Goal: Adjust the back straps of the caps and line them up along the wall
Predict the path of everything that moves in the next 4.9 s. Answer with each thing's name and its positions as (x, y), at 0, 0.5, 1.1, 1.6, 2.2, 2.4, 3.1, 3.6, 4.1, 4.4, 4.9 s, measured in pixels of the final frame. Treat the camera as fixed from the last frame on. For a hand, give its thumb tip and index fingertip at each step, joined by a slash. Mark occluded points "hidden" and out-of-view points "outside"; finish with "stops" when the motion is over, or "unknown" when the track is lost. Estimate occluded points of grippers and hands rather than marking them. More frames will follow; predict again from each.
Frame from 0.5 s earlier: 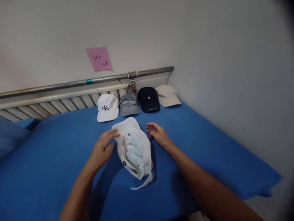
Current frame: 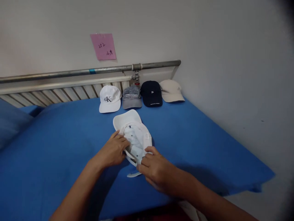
white cap with small dark polo logo: (134, 138) (132, 139) (130, 141) (129, 141) (129, 137) (129, 137) (132, 136) (135, 135) (138, 137) (144, 150) (147, 173)
left hand: (124, 153)/(130, 149) (117, 153)/(119, 154) (122, 138)/(117, 141) (121, 141)/(116, 141) (124, 139)/(121, 142) (125, 141)/(124, 144) (119, 135)/(120, 132) (124, 140)/(128, 130) (122, 128)/(129, 126) (122, 135)/(128, 139) (119, 152)/(132, 159)
right hand: (145, 174)/(142, 177) (140, 135)/(140, 132) (137, 141)/(138, 138) (136, 139)/(138, 137) (134, 141)/(135, 140) (134, 141)/(135, 141) (137, 142)/(134, 141) (142, 139)/(135, 134) (146, 139)/(140, 137) (155, 140)/(147, 139) (160, 147)/(151, 147)

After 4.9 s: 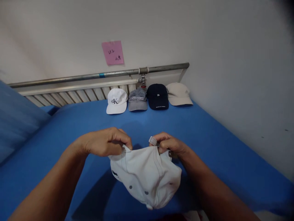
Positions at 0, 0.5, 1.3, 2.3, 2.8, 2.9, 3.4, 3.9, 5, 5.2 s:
white cap with small dark polo logo: (146, 174) (145, 174) (137, 161) (152, 149) (148, 159) (148, 160) (149, 163) (146, 149) (153, 131) (146, 134)
left hand: (120, 151)/(132, 159) (124, 160)/(132, 159) (124, 138)/(132, 138) (142, 131)/(144, 132) (140, 151)/(150, 146) (141, 152)/(151, 145) (138, 153)/(145, 148) (137, 139)/(137, 139) (150, 111)/(152, 112) (140, 128)/(144, 128)
right hand: (161, 149)/(152, 150) (163, 151)/(154, 150) (157, 144)/(151, 141) (163, 135)/(157, 131) (161, 132)/(157, 128) (161, 133)/(157, 129) (161, 135)/(154, 130) (162, 133)/(157, 128) (181, 112)/(175, 117) (164, 118)/(159, 122)

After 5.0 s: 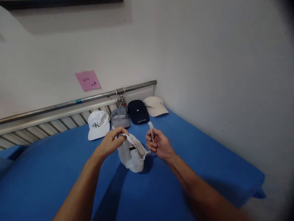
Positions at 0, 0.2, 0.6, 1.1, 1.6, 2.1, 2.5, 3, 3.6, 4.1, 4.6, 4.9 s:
white cap with small dark polo logo: (132, 153) (127, 159) (123, 163) (117, 161) stops
left hand: (127, 133)/(129, 134) (120, 154)/(125, 152) (120, 162)/(121, 165) (114, 163)/(115, 164) (115, 163)/(116, 164) (117, 163)/(118, 166) (118, 163)/(118, 167) (119, 164)/(116, 168) (118, 162)/(119, 161) (116, 166)/(116, 162) (117, 164)/(115, 163) (118, 164)/(116, 163)
right hand: (153, 129)/(150, 134) (140, 138)/(138, 142) (130, 146)/(130, 149) (121, 162)/(124, 166) (121, 164)/(123, 167) (121, 166)/(122, 169) (122, 165)/(124, 168) (124, 164)/(124, 166) (123, 162)/(124, 164) (123, 163)/(124, 166) stops

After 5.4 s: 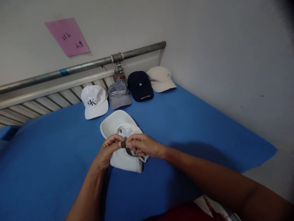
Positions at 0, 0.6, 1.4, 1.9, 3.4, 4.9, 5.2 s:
white cap with small dark polo logo: (124, 141) (124, 141) (124, 142) (124, 142) (122, 146) stops
left hand: (123, 143)/(122, 142) (123, 143)/(122, 142) (125, 147)/(123, 144) (125, 148)/(123, 144) (121, 150)/(117, 148) (116, 145)/(121, 146) (114, 145)/(115, 151)
right hand: (127, 144)/(127, 146) (130, 146)/(129, 146) (129, 148)/(130, 150) (129, 149)/(130, 152) (126, 149)/(125, 145) (122, 147)/(126, 143) (122, 148)/(126, 143)

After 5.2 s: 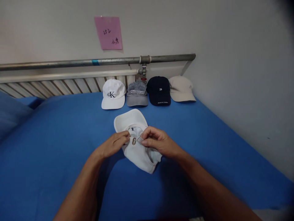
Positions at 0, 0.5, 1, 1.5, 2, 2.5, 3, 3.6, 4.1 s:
white cap with small dark polo logo: (137, 141) (135, 146) (135, 145) (135, 144) (134, 144) (134, 145) (135, 144) (138, 146) (139, 148)
left hand: (130, 138)/(129, 144) (133, 146)/(138, 144) (134, 141)/(134, 133) (136, 142)/(135, 134) (135, 142)/(133, 134) (134, 144)/(132, 135) (135, 142)/(134, 138) (139, 151)/(135, 153) (140, 152)/(136, 156)
right hand: (141, 143)/(143, 140) (140, 143)/(143, 141) (141, 142)/(143, 142) (144, 143)/(144, 146) (139, 144)/(140, 144) (138, 146)/(139, 147) (141, 144)/(143, 147) (145, 149)/(146, 150) (144, 152)/(144, 151)

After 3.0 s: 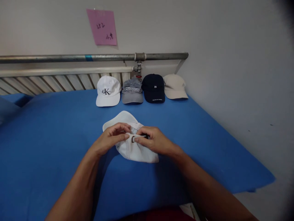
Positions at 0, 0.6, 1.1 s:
left hand: (130, 136)/(129, 133) (133, 145)/(130, 147) (135, 145)/(131, 149)
right hand: (135, 139)/(138, 141) (139, 143)/(140, 143) (139, 145)/(139, 145)

